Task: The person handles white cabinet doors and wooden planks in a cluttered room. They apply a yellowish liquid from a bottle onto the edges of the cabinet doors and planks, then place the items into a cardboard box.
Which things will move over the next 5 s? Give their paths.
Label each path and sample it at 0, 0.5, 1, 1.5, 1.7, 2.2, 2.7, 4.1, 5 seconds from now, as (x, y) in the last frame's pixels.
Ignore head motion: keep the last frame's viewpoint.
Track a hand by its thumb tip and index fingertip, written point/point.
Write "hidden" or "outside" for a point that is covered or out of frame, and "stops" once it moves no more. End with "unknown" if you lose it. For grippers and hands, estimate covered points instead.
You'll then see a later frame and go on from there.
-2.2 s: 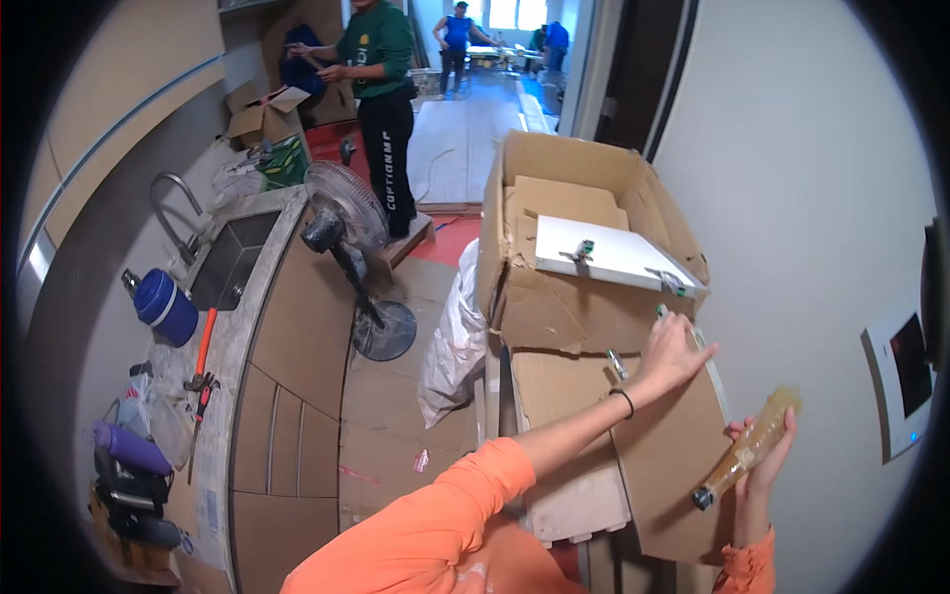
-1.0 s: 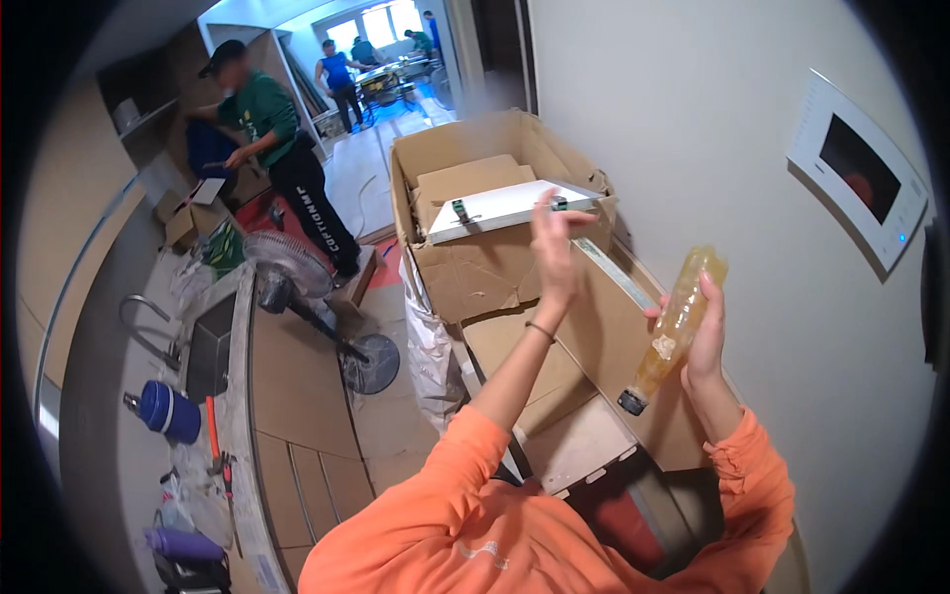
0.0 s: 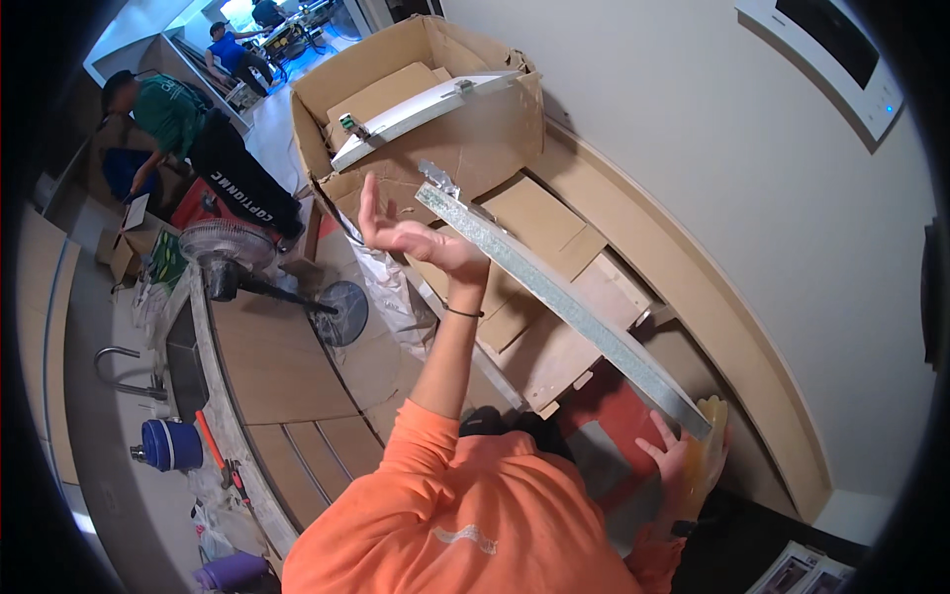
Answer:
plastic bottle of yellow glue: (704, 457) (652, 489) (610, 478) (617, 451) (620, 467) (610, 387) (353, 390) (209, 301) (187, 381)
white cabinet door with metal hinges: (561, 304) (515, 352) (511, 359) (536, 339) stops
long thin wooden edging strip: hidden hidden hidden (176, 277) (176, 277) (176, 277) (176, 277) (168, 328) (175, 464)
left hand: (393, 244)/(375, 188) (355, 340)/(404, 306) (358, 343)/(419, 330) (380, 321)/(433, 315) (373, 329)/(427, 320) (330, 402)/(361, 394) (315, 438)/(337, 435) (145, 303)/(175, 304) (172, 490)/(190, 459)
right hand: (732, 432)/(705, 404) (685, 461)/(653, 448) (637, 457)/(613, 444) (636, 430)/(615, 418) (645, 448)/(619, 436) (638, 374)/(607, 351) (371, 412)/(358, 379) (214, 317)/(213, 307) (204, 405)/(188, 392)

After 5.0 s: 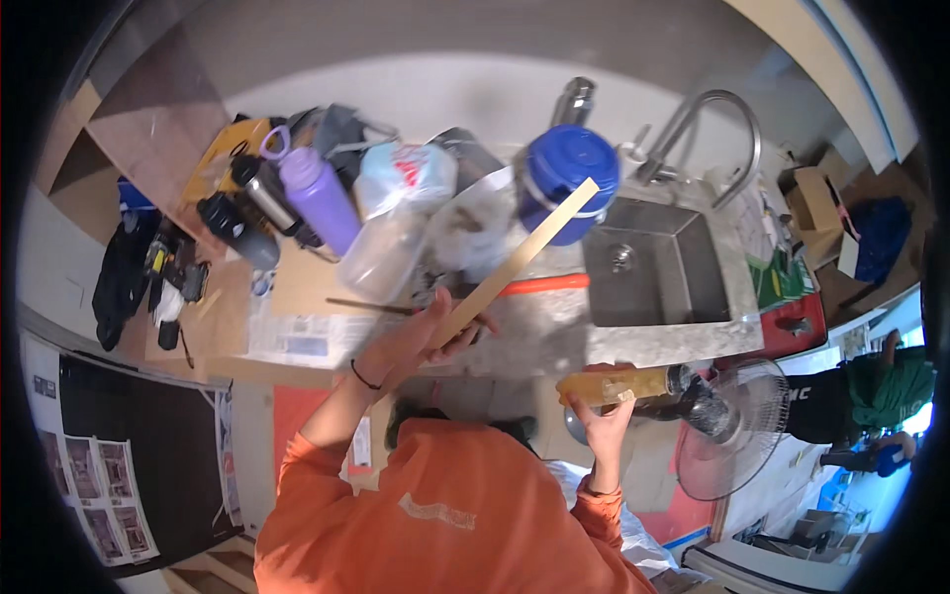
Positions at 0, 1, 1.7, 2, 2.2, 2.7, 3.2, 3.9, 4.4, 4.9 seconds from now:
plastic bottle of yellow glue: (620, 386) outside outside outside outside outside outside outside outside outside
long thin wooden edging strip: (508, 270) outside outside outside outside outside outside outside outside outside
left hand: (438, 287)/(497, 331) (352, 585)/(297, 553) outside outside outside outside outside (333, 522)/(349, 525) (269, 424)/(278, 424) (273, 312)/(307, 334)
right hand: (568, 396)/(607, 365) outside outside outside outside outside outside outside outside outside

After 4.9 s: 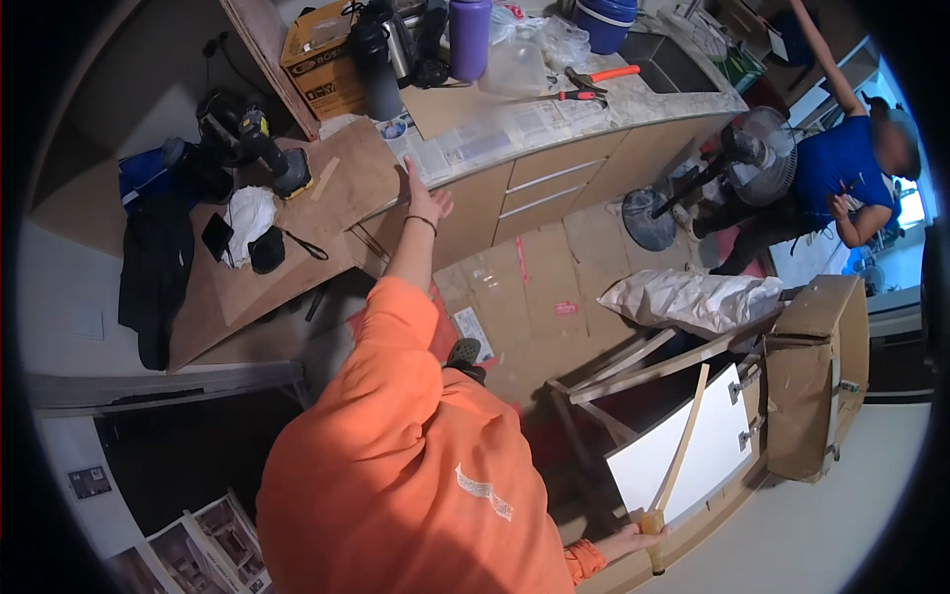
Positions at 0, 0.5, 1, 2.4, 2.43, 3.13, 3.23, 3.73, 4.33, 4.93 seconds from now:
plastic bottle of yellow glue: (653, 535) (652, 534) (657, 529) (633, 543) (642, 539) (626, 176) (608, 150) (588, 118) (641, 135) (632, 149)
long thin wooden edging strip: (684, 443) (683, 440) (684, 431) (664, 448) (663, 447) (494, 154) (494, 142) (484, 146) (521, 122) (524, 117)
left hand: (406, 160)/(428, 191) (411, 160)/(415, 196) (432, 175)/(431, 190) (469, 170)/(476, 149) (467, 173)/(476, 156) (393, 365)/(394, 362) (395, 381)/(396, 378) (437, 187)/(434, 174) (461, 149)/(459, 140) (469, 140)/(465, 134)
right hand: (648, 528)/(669, 522) (642, 526)/(668, 523) (647, 521)/(673, 516) (643, 541)/(648, 530) (650, 539)/(657, 526) (622, 175)/(612, 165) (601, 148)/(592, 144) (573, 123)/(573, 123) (613, 130)/(632, 133) (611, 152)/(633, 153)

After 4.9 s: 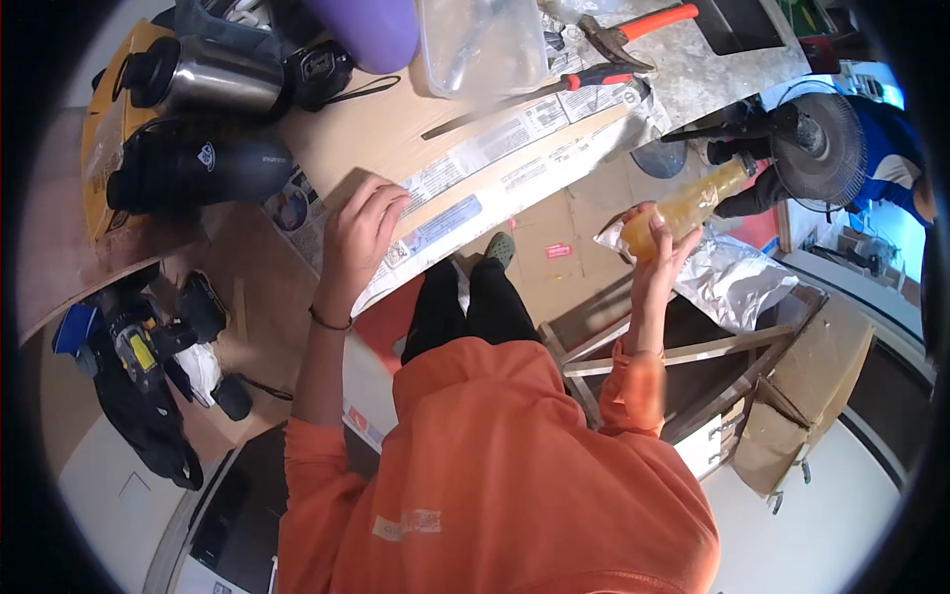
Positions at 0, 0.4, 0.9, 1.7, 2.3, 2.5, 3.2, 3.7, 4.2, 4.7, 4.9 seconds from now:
plastic bottle of yellow glue: (683, 208) (634, 196) (600, 167) (510, 127) (452, 143) (444, 144) (441, 152) (450, 143) (441, 149) (442, 139) (435, 147)
long thin wooden edging strip: (505, 166) (515, 161) (510, 166) (417, 202) (432, 213) stops
left hand: (412, 212)/(404, 198) (418, 207)/(415, 196) (430, 209)/(424, 188) (358, 242)/(341, 221) (388, 239)/(364, 214) (376, 235)/(365, 219) (375, 244)/(379, 244) (359, 250)/(366, 240) (381, 279)/(386, 269) (371, 277)/(374, 267) (361, 255)/(365, 245)
right hand: (650, 217)/(681, 203) (602, 212)/(634, 196) (625, 215)/(667, 164) (519, 105)/(529, 75) (426, 118)/(452, 89) (416, 125)/(447, 87) (400, 140)/(429, 92) (400, 122)/(417, 79) (399, 137)/(411, 90) (402, 128)/(418, 93) (395, 140)/(409, 104)

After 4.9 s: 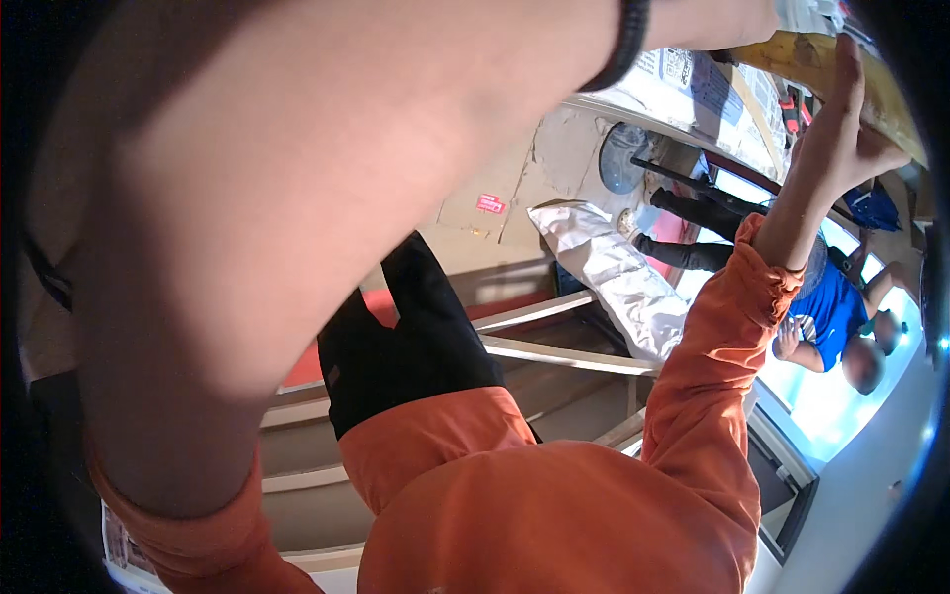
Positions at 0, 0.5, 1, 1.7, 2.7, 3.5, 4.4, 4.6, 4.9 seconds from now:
plastic bottle of yellow glue: (824, 74) (834, 88) (819, 42) (826, 57) (846, 102) (822, 88) (810, 91) (805, 83) (802, 79)
left hand: (661, 14)/(656, 9) outside outside outside (705, 27)/(689, 3) (701, 31)/(685, 1) (710, 30)/(688, 2) (717, 30)/(696, 2) (705, 22)/(701, 2)

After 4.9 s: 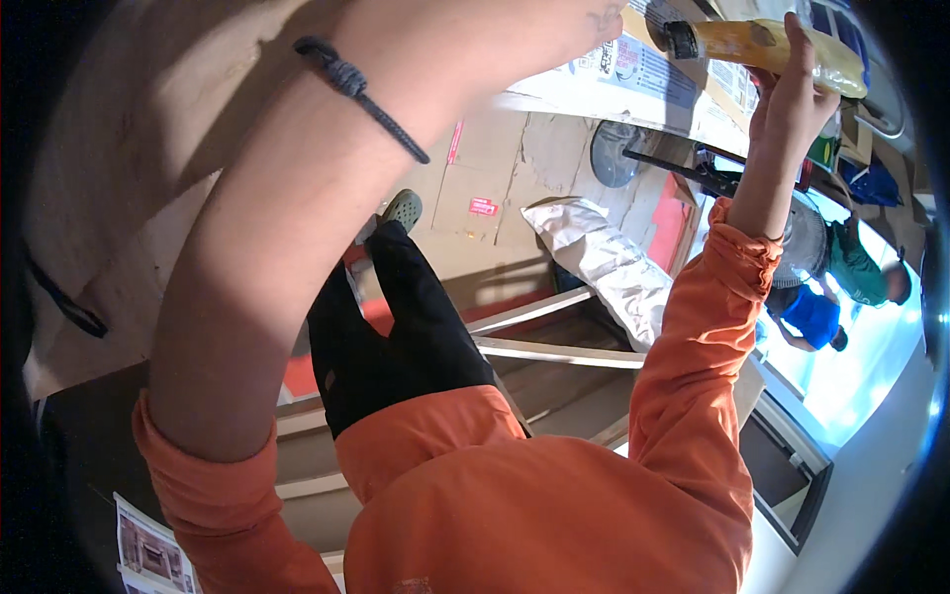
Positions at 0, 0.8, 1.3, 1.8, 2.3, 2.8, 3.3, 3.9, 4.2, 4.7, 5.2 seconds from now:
plastic bottle of yellow glue: (764, 49) (775, 52) (791, 55) (804, 79) (808, 100) (800, 97) (802, 102) (811, 116) (800, 108) (804, 121) (797, 125)
left hand: (616, 5)/outside outside outside outside (632, 9)/outside (606, 14)/outside (607, 13)/outside (610, 16)/outside (613, 11)/outside stops
right hand: (790, 27)/(797, 32) (793, 26)/(809, 39) (786, 23)/(864, 76) (789, 32)/(872, 98) (789, 56)/(867, 120) (785, 59)/(879, 115) (777, 51)/(886, 116) (798, 84)/(875, 138) (790, 56)/(873, 110) (807, 100)/(861, 147) (813, 104)/(833, 133)

